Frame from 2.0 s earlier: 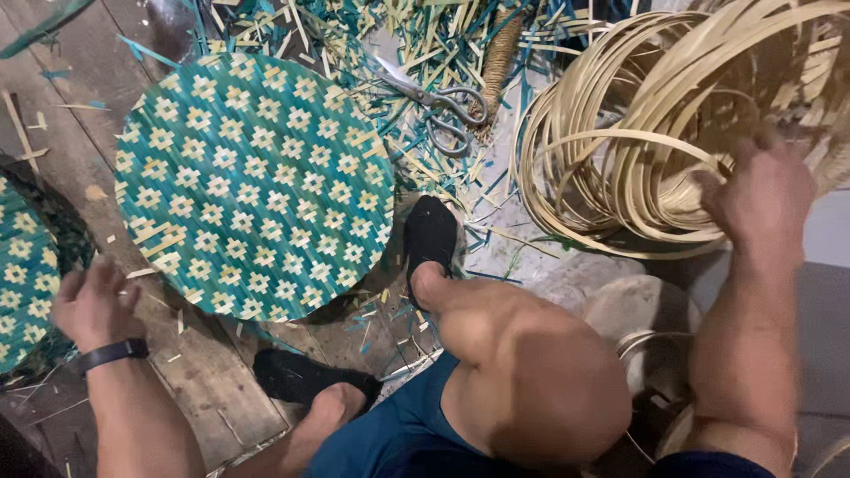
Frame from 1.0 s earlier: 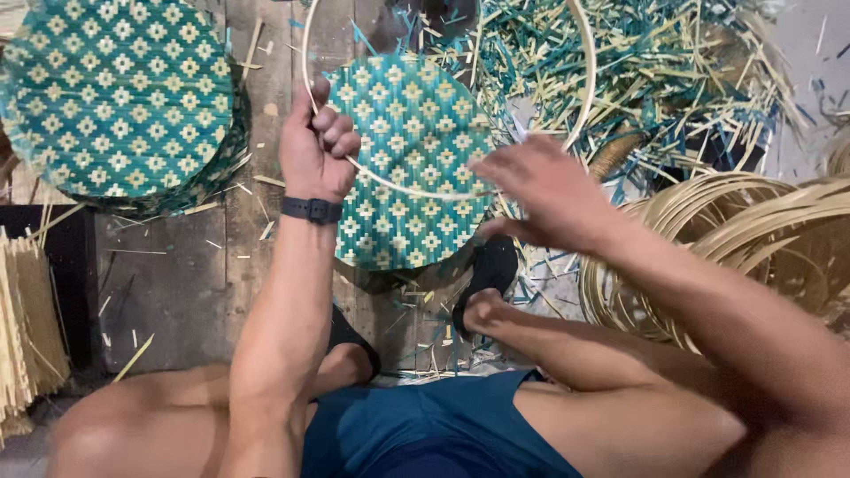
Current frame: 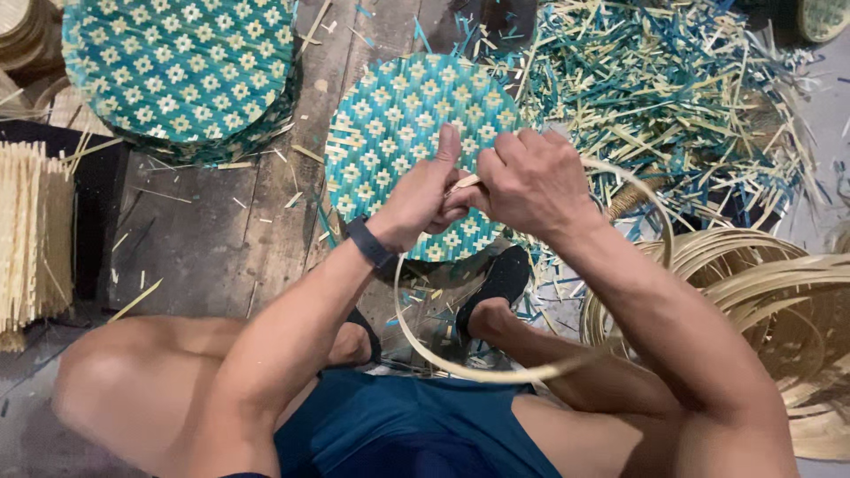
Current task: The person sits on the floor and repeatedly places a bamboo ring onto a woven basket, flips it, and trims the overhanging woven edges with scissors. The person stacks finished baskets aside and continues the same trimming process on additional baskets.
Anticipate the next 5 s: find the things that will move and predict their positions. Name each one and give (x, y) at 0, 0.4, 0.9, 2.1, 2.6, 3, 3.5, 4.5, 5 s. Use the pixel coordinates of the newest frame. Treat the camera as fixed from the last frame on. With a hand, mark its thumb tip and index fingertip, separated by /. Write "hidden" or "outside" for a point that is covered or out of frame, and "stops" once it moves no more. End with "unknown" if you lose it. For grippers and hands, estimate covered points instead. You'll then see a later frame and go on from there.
bamboo ring: (534, 270) (534, 243) (545, 218) (479, 162) (473, 129) (432, 136) (428, 169) (427, 175) (424, 180)
left hand: (444, 131)/(452, 206) (442, 141)/(433, 180) (473, 127)/(470, 169) (359, 81)/(363, 118) (332, 101)/(343, 131) (320, 131)/(337, 144) (346, 157)/(339, 148) (346, 177)/(338, 170) (347, 185)/(341, 184)
right hand: (462, 191)/(505, 174) (501, 141)/(555, 149) (515, 143)/(568, 115) (636, 109)/(625, 153) (631, 114)/(597, 133) (537, 154)/(543, 145) (510, 175)/(513, 170) (510, 169)/(512, 166) (504, 170)/(507, 171)

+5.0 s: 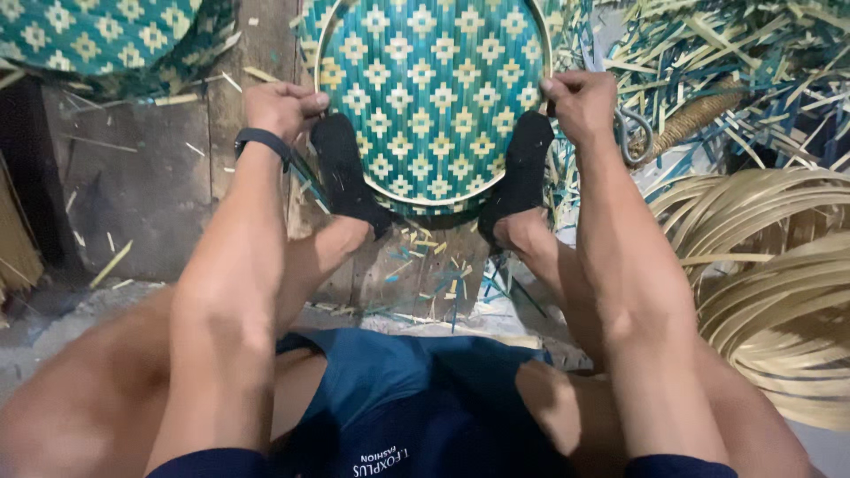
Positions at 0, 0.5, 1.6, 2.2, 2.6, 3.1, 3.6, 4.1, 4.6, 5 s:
bamboo ring: (433, 82) (444, 87) (429, 106) (438, 121) (434, 107) (441, 118) (441, 61) (413, 86) (464, 83) (435, 139)
teal patterned woven mat: (433, 82) (446, 63) (435, 90) (437, 110) (430, 98) (437, 116) (441, 61) (413, 86) (464, 83) (435, 139)
round wooden mold: hidden hidden hidden hidden hidden hidden hidden hidden (466, 69) (436, 137)
left hand: (325, 97)/(317, 94) outside outside outside (329, 26)/(336, 60) (330, 29)/(334, 66) (275, 40)/(276, 55) (291, 53)/(303, 85) (289, 14)/(319, 21) (366, 86)/(332, 66)
right hand: (548, 80)/(551, 80) (399, 196)/(401, 141) (529, 18)/(519, 60) outside outside outside (719, 168)/(744, 147) (524, 81)/(521, 98) (628, 57)/(586, 57) (511, 148)/(516, 155)

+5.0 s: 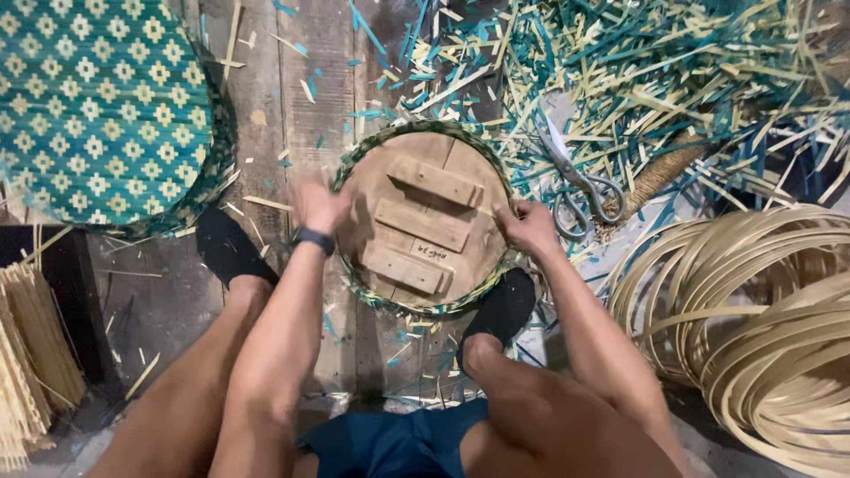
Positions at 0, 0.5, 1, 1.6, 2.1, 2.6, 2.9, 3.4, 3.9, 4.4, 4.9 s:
bamboo ring: (424, 219) (424, 219) (424, 224) (413, 231) (415, 233) (410, 205) (404, 198) (413, 204) (418, 202) (414, 200) (406, 206)
teal patterned woven mat: (424, 219) (424, 219) (424, 224) (411, 231) (414, 232) (410, 205) (404, 198) (413, 204) (418, 202) (414, 200) (406, 206)
round wooden mold: (424, 218) (425, 219) (424, 224) (404, 231) (408, 237) (410, 205) (404, 198) (413, 204) (418, 202) (414, 200) (406, 206)
metal scissors: (568, 173) (568, 173) (563, 167) (549, 201) (558, 198) (553, 204) (515, 201) (515, 179) (521, 163) (514, 163) (520, 169)
left hand: (355, 185)/(324, 174) (432, 161)/(424, 133) (429, 143)/(384, 112) (421, 233)/(375, 180) (423, 249)/(385, 183) (460, 222)/(429, 160) (461, 222)/(441, 175) (470, 231)/(455, 178) (459, 220)/(470, 187) (440, 252)/(463, 213) (420, 266)/(455, 238)
right hand: (500, 214)/(508, 218) (466, 187)/(488, 179) (535, 172)/(557, 161) (543, 224)/(562, 223) (538, 221)/(559, 219) (533, 227)/(552, 221) (514, 226)/(539, 205) (522, 202)/(544, 189) (528, 184)/(544, 168) (530, 181)/(540, 175) (531, 183)/(540, 176)

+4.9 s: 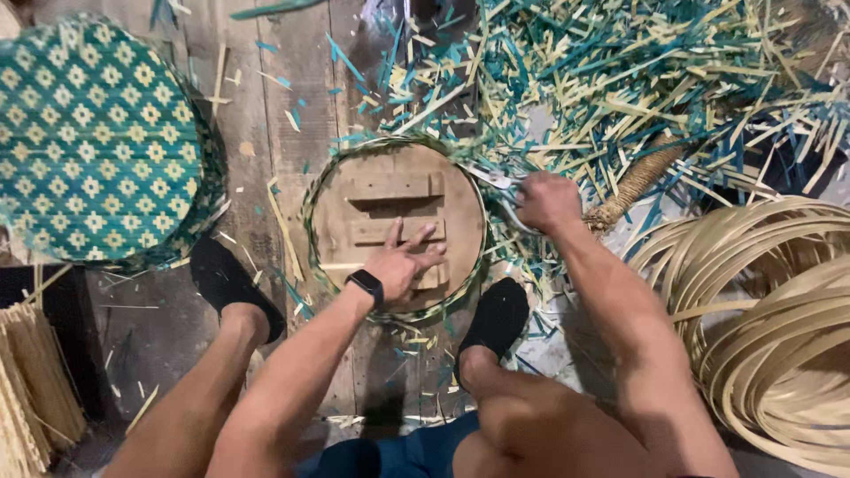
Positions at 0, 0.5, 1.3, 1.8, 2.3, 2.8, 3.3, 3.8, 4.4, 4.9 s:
metal scissors: (503, 186) (504, 179) (470, 177) (472, 178) (479, 185) (490, 180) (487, 184) (495, 196) (495, 187) (500, 192)
left hand: (411, 287)/(443, 258) (407, 292)/(432, 262) (466, 221)/(388, 193) (467, 251)/(404, 195) (456, 277)/(421, 200) (433, 299)/(437, 220) (413, 301)/(435, 239) (408, 302)/(444, 263) (424, 248)/(373, 206) (443, 208)/(366, 200)
right hand: (518, 199)/(527, 191) (522, 193)/(533, 185) (501, 192)/(511, 173) (493, 191)/(509, 175) (501, 191)/(511, 180) (507, 192)/(522, 181) (500, 193)/(520, 183) (508, 210)/(529, 199) (506, 200)/(528, 183) (514, 209)/(529, 191)

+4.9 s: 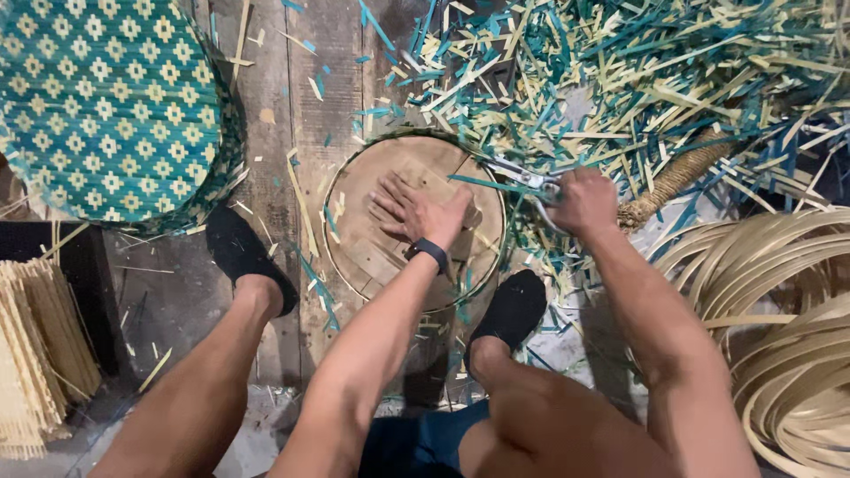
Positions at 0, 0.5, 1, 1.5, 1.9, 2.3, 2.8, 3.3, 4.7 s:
bamboo ring: (414, 220) (410, 224) (411, 224) (412, 227) (411, 227) (414, 228) (415, 228) (415, 229) (434, 178)
round wooden mold: (414, 220) (410, 224) (411, 224) (413, 227) (411, 227) (414, 228) (418, 229) (418, 229) (434, 178)
metal scissors: (529, 178) (509, 172) (502, 159) (494, 170) (495, 165) (553, 150) (598, 167) stops
left hand: (465, 190)/(385, 175) (474, 213)/(402, 171) (479, 242)/(423, 175) (477, 256)/(434, 179) (469, 271)/(444, 189) (464, 277)/(452, 202) (480, 171)/(472, 160) (461, 150)/(445, 134) (389, 256)/(385, 260)
right hand: (540, 197)/(559, 179) (520, 193)/(543, 174) (512, 186)/(541, 163) (512, 197)/(534, 170) (514, 190)/(529, 165) (555, 179)/(576, 174) (496, 238)/(506, 237) (497, 243)/(509, 240) (512, 232)/(517, 229)

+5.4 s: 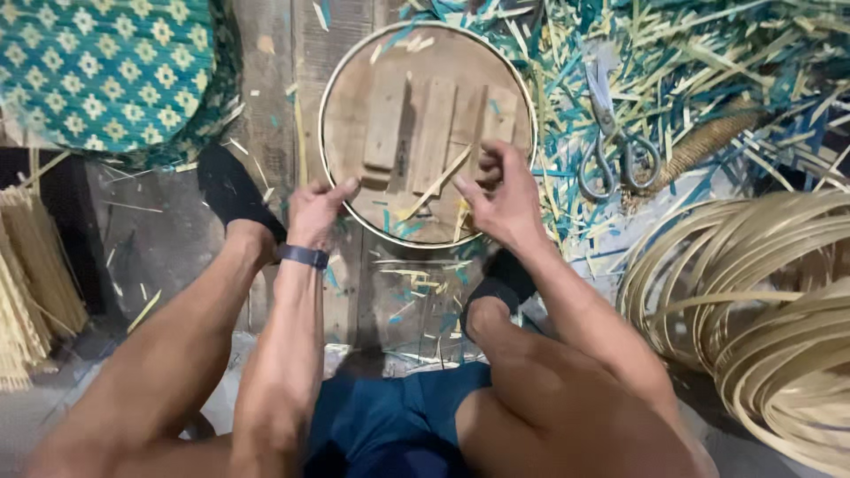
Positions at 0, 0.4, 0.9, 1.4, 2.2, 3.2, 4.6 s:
bamboo ring: (428, 134) (445, 106) (362, 45) (371, 9) outside stops
teal patterned woven mat: hidden (435, 101) (362, 45) (370, 8) outside stops
round wooden mold: (428, 134) (441, 136) (508, 238) (511, 231) (481, 182) hidden hidden
teal patterned woven mat: (100, 56) (100, 56) (100, 56) (100, 56) outside (417, 157) (471, 144)
left hand: (353, 178)/(347, 174) (363, 187)/(341, 150) outside/(231, 17) (419, 127)/(428, 94) (230, 74)/(143, 7) (448, 296)/(457, 271) (323, 137)/(308, 121)
right hand: (467, 182)/(495, 148) (449, 170)/(446, 142) (560, 265)/(537, 224) (555, 256)/(525, 228) (537, 184)/(499, 163) (547, 192)/(543, 182) (781, 347)/outside

